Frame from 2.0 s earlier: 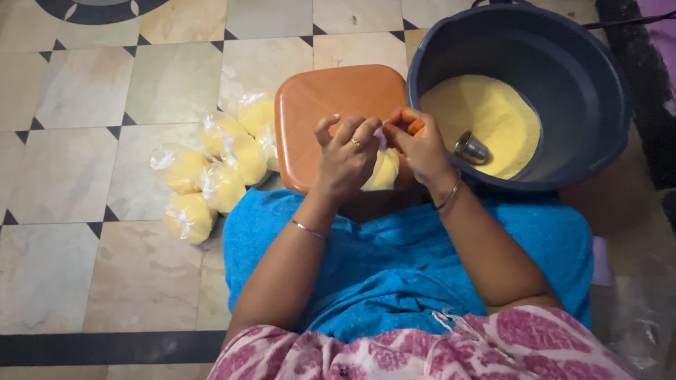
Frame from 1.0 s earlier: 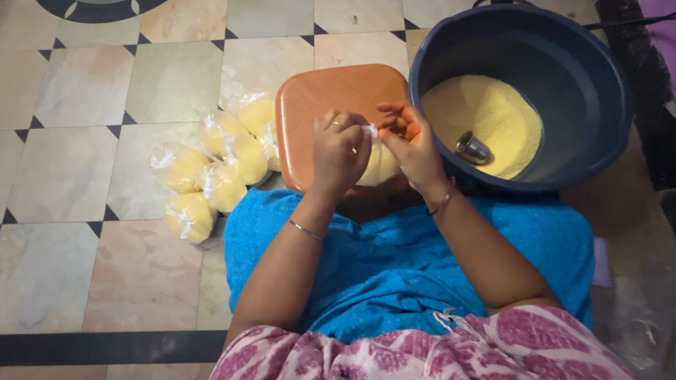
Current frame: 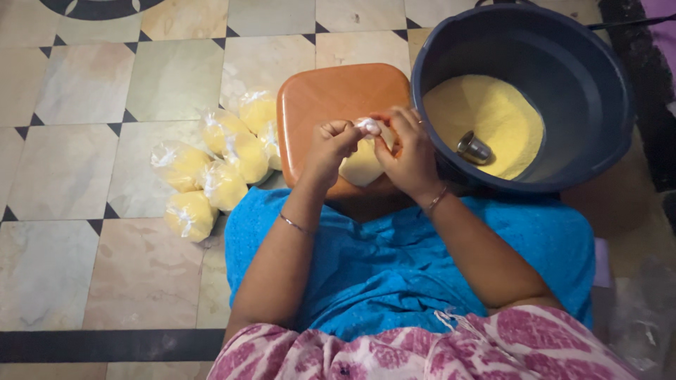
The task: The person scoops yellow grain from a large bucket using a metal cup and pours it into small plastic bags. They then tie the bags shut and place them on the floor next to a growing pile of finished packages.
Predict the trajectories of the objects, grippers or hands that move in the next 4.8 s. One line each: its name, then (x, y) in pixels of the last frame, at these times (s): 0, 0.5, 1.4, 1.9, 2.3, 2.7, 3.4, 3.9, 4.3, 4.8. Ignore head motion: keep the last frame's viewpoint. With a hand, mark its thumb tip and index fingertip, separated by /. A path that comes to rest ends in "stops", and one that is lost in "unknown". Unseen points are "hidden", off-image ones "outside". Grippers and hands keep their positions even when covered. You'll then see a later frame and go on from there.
knotted plastic bag of yellow grain: (361, 160) (365, 159) (363, 156) (371, 154) (375, 153) (380, 153) (379, 143) (381, 141) (383, 152) (376, 160)
left hand: (361, 127)/(353, 146) (371, 134)/(361, 154) (362, 125)/(354, 143) (375, 132)/(368, 154) (373, 127)/(367, 140) (381, 137)/(372, 141) (390, 168)/(382, 167) (389, 159)/(382, 164) (379, 134)/(375, 123) (378, 138)/(383, 129)
right hand: (378, 138)/(376, 121) (377, 137)/(380, 134) (376, 137)/(378, 117) (381, 129)/(384, 122) (389, 122)/(393, 120) (392, 123)/(397, 123) (404, 115)/(404, 116) (402, 113)/(407, 113) (395, 118)/(396, 115) (379, 136)/(381, 131)

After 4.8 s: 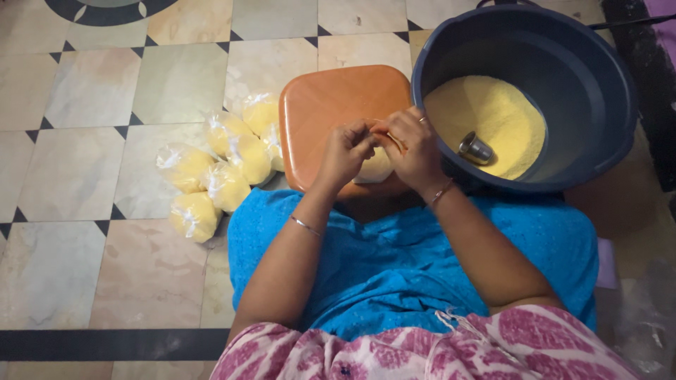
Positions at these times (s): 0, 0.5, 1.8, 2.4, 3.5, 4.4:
knotted plastic bag of yellow grain: (375, 160) (373, 152) (296, 125) (172, 162) (159, 231) (152, 244)
left hand: (376, 139)/(382, 130) (365, 126)/(362, 127) (267, 103)/(270, 103) (130, 152)/(134, 155) (159, 237)/(153, 233) (274, 190)/(260, 199)
right hand: (377, 136)/(379, 131) (398, 124)/(407, 103) (408, 139)/(400, 112) (410, 140)/(400, 113) (407, 141)/(400, 114) (495, 111)/(505, 85)

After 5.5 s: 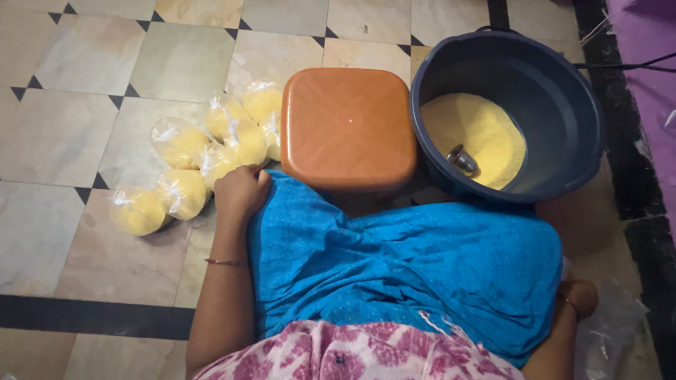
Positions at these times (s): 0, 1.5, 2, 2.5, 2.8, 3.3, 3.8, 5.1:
open clear plastic bag: hidden hidden (614, 277) (461, 119) (435, 178) (418, 150) (397, 114) (414, 143)
left hand: (264, 171)/(259, 175) (264, 171)/(260, 174) (259, 170)/(256, 169) (341, 102)/(339, 72) (377, 157)/(384, 107) (361, 117)/(366, 119) (339, 106)/(344, 107) (355, 114)/(354, 123)
right hand: (560, 268)/(567, 275) (624, 301)/(651, 314) (664, 271)/(673, 272) (501, 149)/(481, 139) (455, 169)/(445, 156) (500, 134)/(498, 122) (502, 99)/(488, 105) (415, 150)/(415, 130)

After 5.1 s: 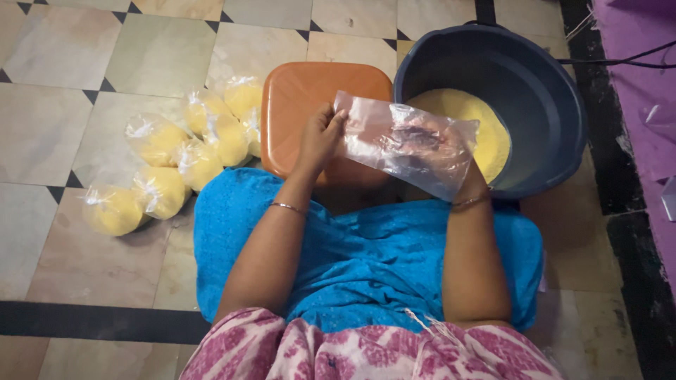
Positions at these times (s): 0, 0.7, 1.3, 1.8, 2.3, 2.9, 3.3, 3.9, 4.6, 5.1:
open clear plastic bag: (405, 142) (401, 148) (409, 128) (393, 120) (330, 125) (343, 113) (333, 114) (333, 108) (332, 119) (328, 107)
left hand: (345, 112)/(344, 121) (343, 116)/(338, 114) (337, 120)/(337, 119) (369, 119)/(356, 98) (401, 160)/(410, 139) (366, 143)/(366, 134) (366, 135)/(364, 101) (364, 139)/(364, 104) (359, 133)/(365, 113) (360, 139)/(366, 104)
right hand: (406, 150)/(406, 130) (391, 193)/(404, 106) (434, 168)/(472, 94) (398, 139)/(424, 91) (378, 145)/(381, 123) (378, 145)/(397, 111) (357, 157)/(368, 115) (369, 146)/(385, 107) (476, 118)/(489, 84) (453, 169)/(437, 158)

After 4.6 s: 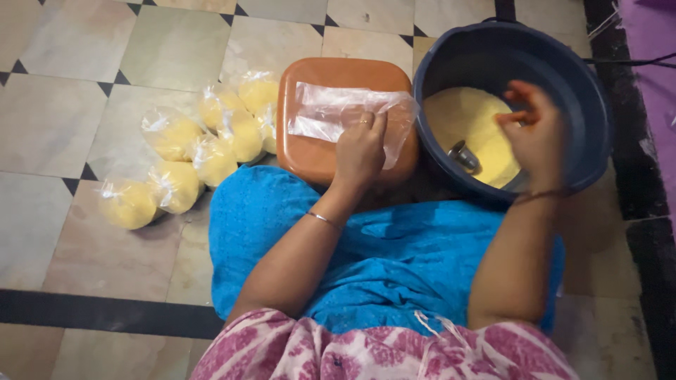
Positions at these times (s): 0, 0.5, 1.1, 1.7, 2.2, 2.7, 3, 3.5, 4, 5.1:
open clear plastic bag: (349, 118) (345, 106) (357, 120) (357, 124) (358, 135) (362, 139) (369, 139) (366, 139) (369, 138) (379, 141)
small metal cup: (464, 156) (458, 162) (452, 147) (444, 129) (484, 120) (485, 107) (439, 114) (418, 135) (410, 141) (439, 121)
left hand: (376, 133)/(382, 113) (377, 140)/(385, 104) (382, 127)/(389, 98) (383, 129)/(386, 95) (383, 138)/(386, 99) (389, 141)/(389, 98) (394, 146)/(392, 102) (397, 148)/(397, 99) (399, 153)/(410, 102) (396, 154)/(402, 99)
right hand: (496, 120)/(511, 85) (466, 169)/(449, 157) (497, 134)/(497, 129) (445, 143)/(443, 139) (486, 136)/(492, 130) (485, 128)/(493, 121) (444, 137)/(452, 126) (412, 153)/(428, 139) (398, 157)/(412, 135) (431, 139)/(438, 98)

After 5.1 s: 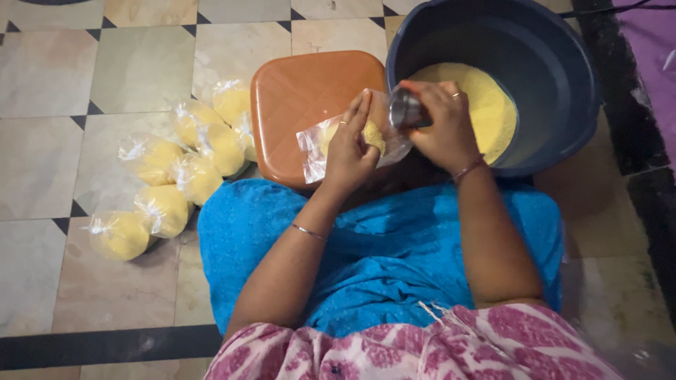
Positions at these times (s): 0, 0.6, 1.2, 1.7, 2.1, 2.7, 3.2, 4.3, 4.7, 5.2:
small metal cup: (407, 109) (449, 70) (448, 80) (418, 97) (450, 85) (451, 90) (394, 124) (373, 124) (385, 117) (466, 60)
left hand: (370, 148)/(367, 91) (369, 148)/(387, 108) (373, 147)/(371, 101) (371, 145)/(367, 98) (370, 147)/(367, 98) (369, 147)/(365, 97) (369, 144)/(362, 92) stops
right hand: (404, 128)/(403, 85) (448, 87)/(450, 53) (446, 90)/(447, 89) (423, 109)/(423, 102) (462, 102)/(466, 94) (462, 115)/(472, 102) (401, 143)/(409, 124) (371, 142)/(361, 128) (392, 131)/(379, 93) (452, 81)/(482, 28)

